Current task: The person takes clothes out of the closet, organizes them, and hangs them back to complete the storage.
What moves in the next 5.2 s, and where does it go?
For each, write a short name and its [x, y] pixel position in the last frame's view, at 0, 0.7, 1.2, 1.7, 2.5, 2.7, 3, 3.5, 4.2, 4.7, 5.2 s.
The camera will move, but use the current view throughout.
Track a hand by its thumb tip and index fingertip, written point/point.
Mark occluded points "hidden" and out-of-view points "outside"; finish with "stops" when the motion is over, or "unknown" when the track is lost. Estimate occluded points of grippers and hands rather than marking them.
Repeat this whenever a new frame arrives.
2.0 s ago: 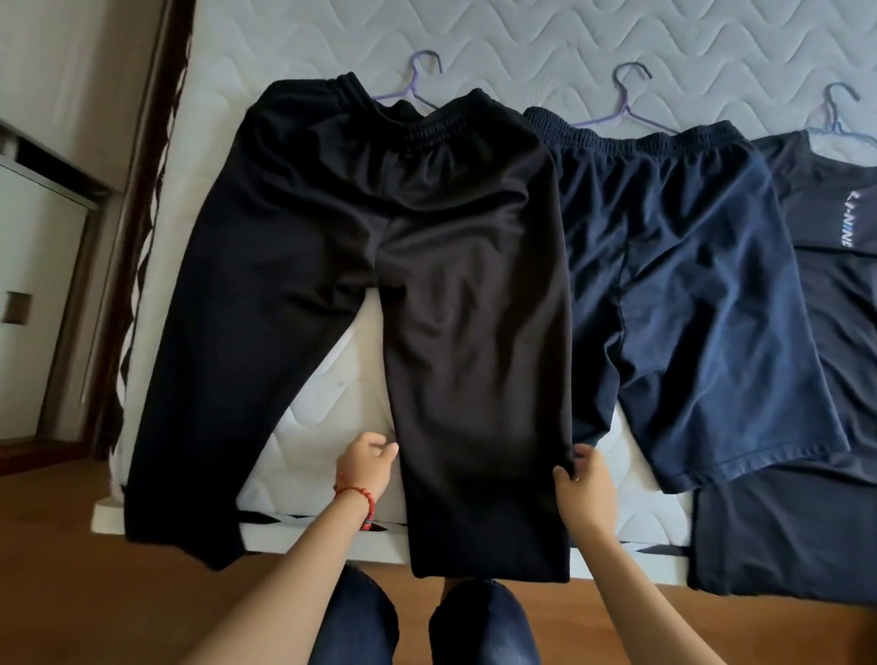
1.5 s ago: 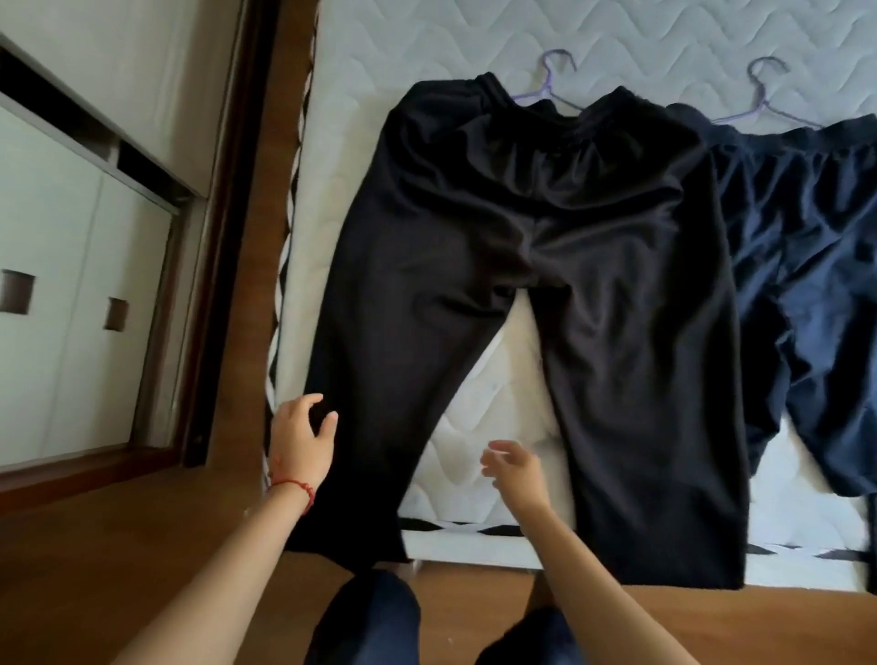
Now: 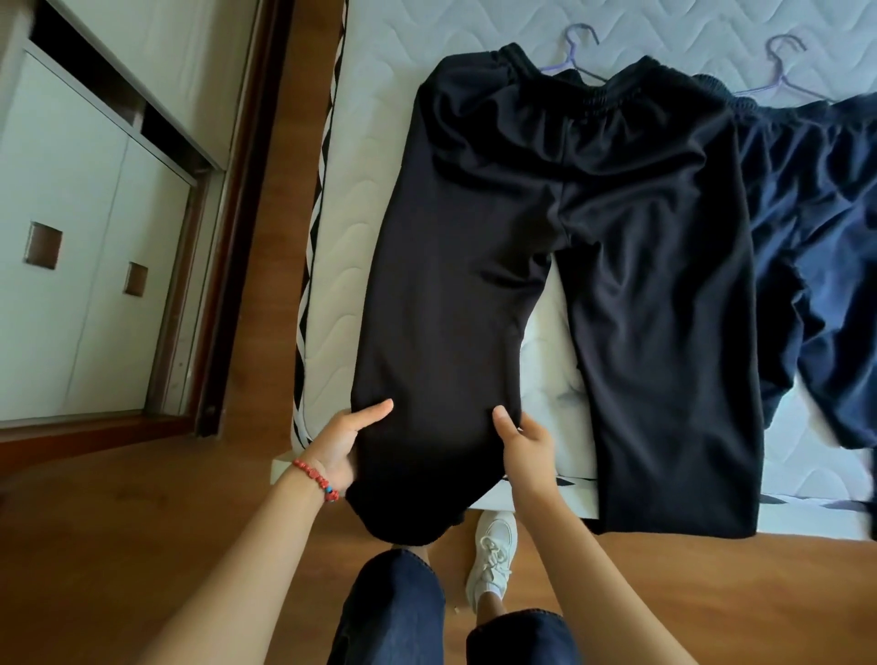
black trousers on purple hanger: [555, 236] [557, 244] [556, 244] [555, 240] [552, 249] [552, 249] [552, 249] [552, 249] [523, 246] [557, 231] [649, 172]
navy shorts on purple hanger: [811, 254] [811, 254] [811, 254] [811, 254] [811, 254] [811, 254] [811, 254] [811, 254] [752, 264] [793, 257] outside
left hand: [399, 398]/[407, 399] [359, 475]/[367, 444] [344, 509]/[350, 492] [345, 543]/[337, 525] [488, 552]/[479, 517] [523, 393]/[514, 369] [542, 188]/[535, 181] [540, 100]/[532, 101] [556, 69]/[545, 72] [597, 35]/[586, 42] outside
right hand: [494, 403]/[481, 406] [487, 447]/[471, 453] [463, 515]/[460, 515] [480, 555]/[474, 537] [728, 560]/[722, 564] [774, 438]/[763, 435] [773, 275]/[762, 268] [781, 158]/[768, 156] [755, 89]/[748, 103] [804, 59]/[781, 90] outside

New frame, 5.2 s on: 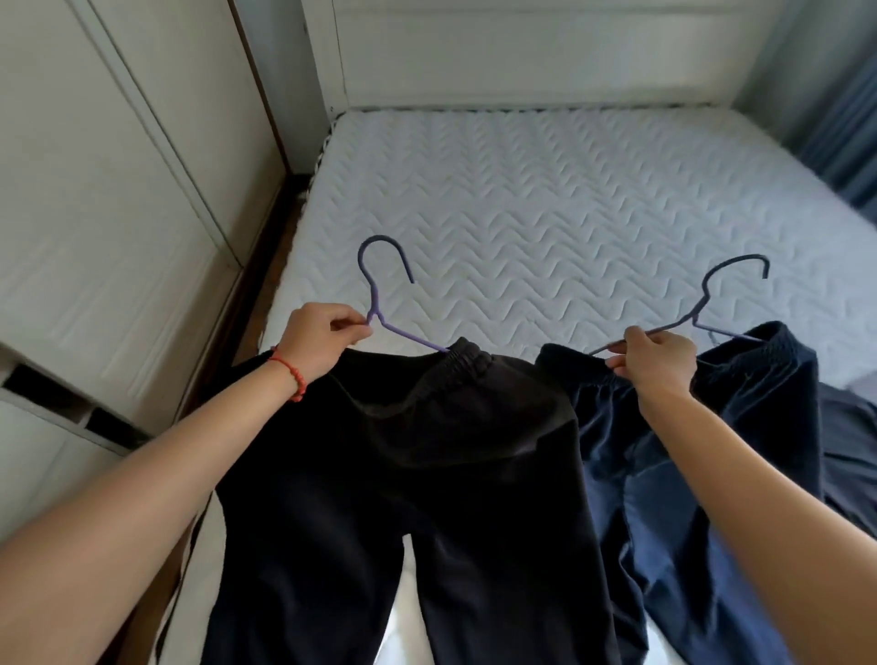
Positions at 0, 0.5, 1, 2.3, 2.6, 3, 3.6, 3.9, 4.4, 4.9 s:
black trousers on purple hanger: [404, 507] outside hidden hidden hidden hidden hidden outside outside hidden
navy shorts on purple hanger: [685, 500] [677, 437] outside hidden hidden hidden outside outside outside hidden
left hand: [372, 326]/[370, 328] [46, 393]/[34, 407] unknown
right hand: [634, 334]/[615, 342] [720, 285]/[707, 317] unknown

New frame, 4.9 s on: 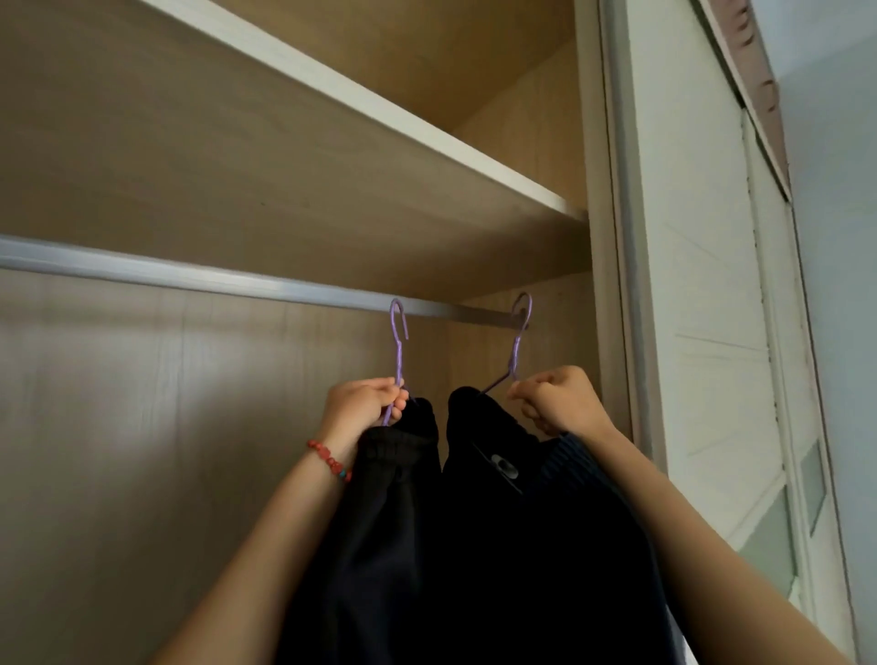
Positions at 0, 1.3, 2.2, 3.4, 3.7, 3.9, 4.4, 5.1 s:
black trousers on purple hanger: [377, 562] [313, 486] [342, 523] [342, 523] [342, 523] [342, 523] hidden hidden
navy shorts on purple hanger: [541, 555] [445, 478] [478, 508] [478, 508] hidden hidden hidden hidden
left hand: [394, 393]/[409, 386] [329, 353]/[339, 355] [327, 351]/[329, 347] unknown
right hand: [514, 389]/[516, 407] [437, 365]/[449, 378] [454, 349]/[441, 347] outside unknown

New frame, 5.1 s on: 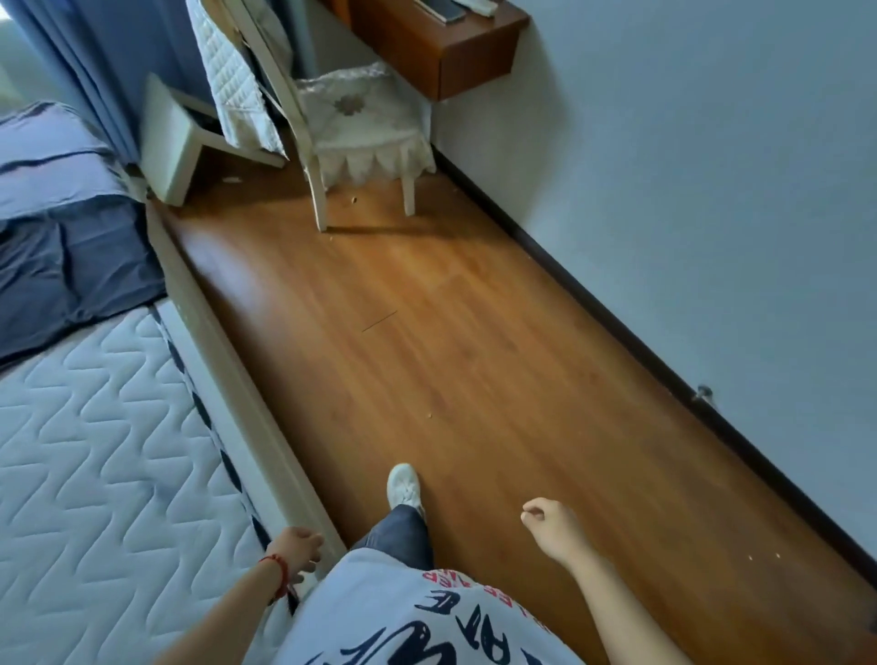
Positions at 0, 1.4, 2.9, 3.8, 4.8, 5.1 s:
black T-shirt on blue hanger: [68, 274] [68, 274] [68, 274] outside outside outside
mauve cat T-shirt on blue hanger: [55, 162] [55, 162] [55, 162] outside outside outside
left hand: [317, 540]/[320, 552] [185, 232]/[194, 230] outside outside outside outside
right hand: [524, 512]/[520, 509] [261, 144]/[258, 145] outside outside outside outside

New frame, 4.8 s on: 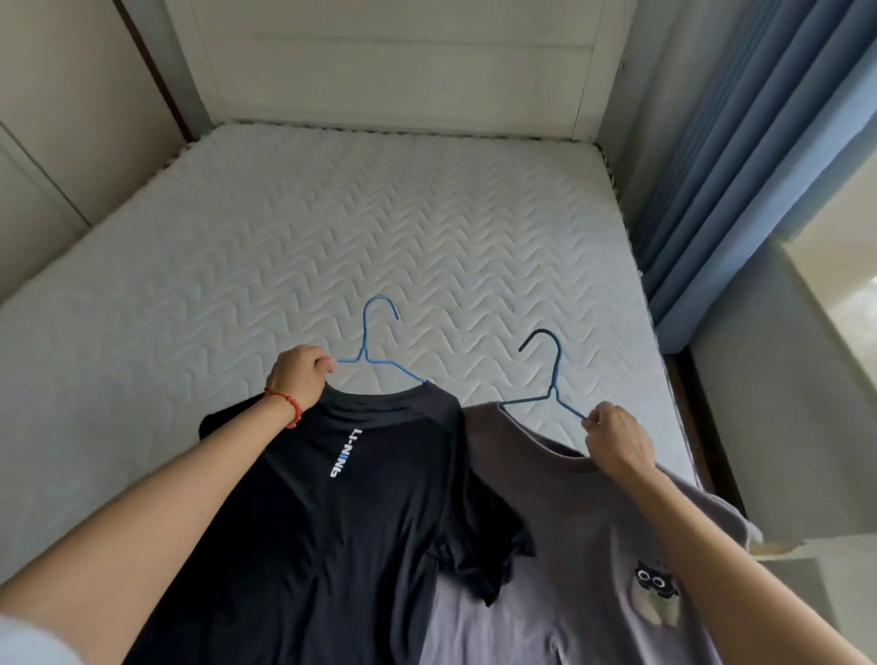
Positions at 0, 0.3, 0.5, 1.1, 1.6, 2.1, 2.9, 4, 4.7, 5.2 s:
black T-shirt on blue hanger: [329, 548] [284, 527] [222, 550] outside hidden hidden hidden outside outside hidden
mauve cat T-shirt on blue hanger: [582, 562] [548, 514] [509, 484] [21, 571] hidden hidden hidden outside outside outside
left hand: [327, 358]/[335, 370] [237, 321]/[249, 334] [54, 311]/[59, 320] unknown
right hand: [591, 420]/[593, 421] [554, 371]/[561, 377] [493, 316]/[508, 322] unknown

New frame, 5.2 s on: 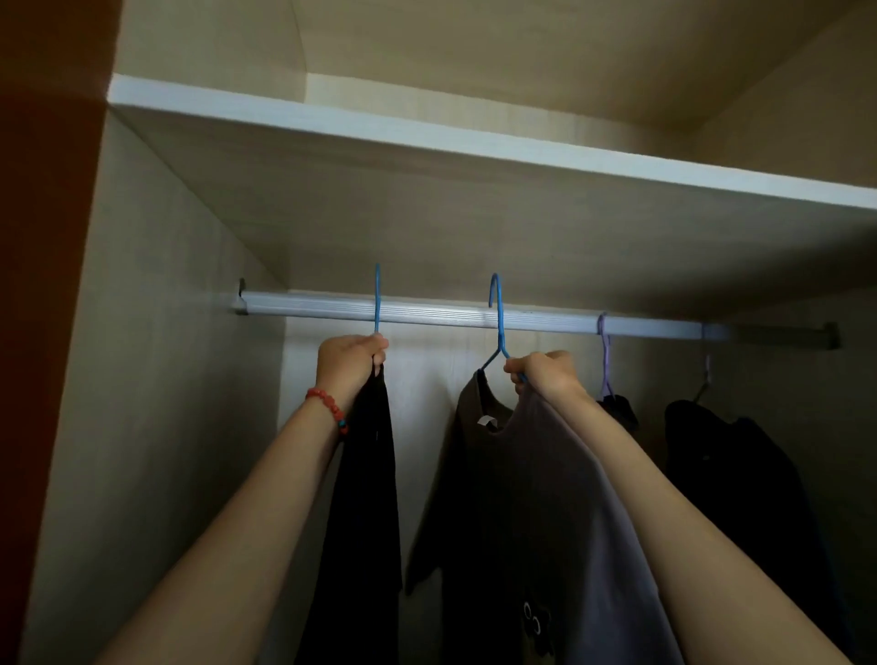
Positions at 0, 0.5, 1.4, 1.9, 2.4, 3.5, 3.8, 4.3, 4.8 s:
black trousers on purple hanger: [619, 414] [619, 414] [616, 578] [645, 569] [632, 564] [712, 522] [716, 515] [710, 518] [743, 531]
navy shorts on purple hanger: [754, 507] [754, 507] [754, 507] [754, 507] [754, 507] [829, 547] [833, 540] [824, 541] [846, 455]
black T-shirt on blue hanger: [359, 535] [326, 552] [336, 486] stops
mauve cat T-shirt on blue hanger: [541, 542] [528, 548] [499, 574] [496, 580] [502, 582] [508, 504] [508, 504] [508, 504] [570, 552]
left hand: [384, 339]/[383, 354] [348, 369]/[347, 379] [516, 395]/[482, 396] [497, 408]/[487, 420] [501, 411]/[497, 425] [693, 409]/[669, 417] [707, 421]/[680, 425] [729, 424]/[707, 430] [587, 381]/[554, 360]
right hand: [508, 369]/[508, 375] [495, 393]/[492, 401] [586, 430]/[618, 400] [649, 433]/[654, 441] [674, 401]/[699, 412] [804, 439]/[801, 452] [804, 439]/[803, 450] [790, 429]/[797, 449] [697, 396]/[705, 399]

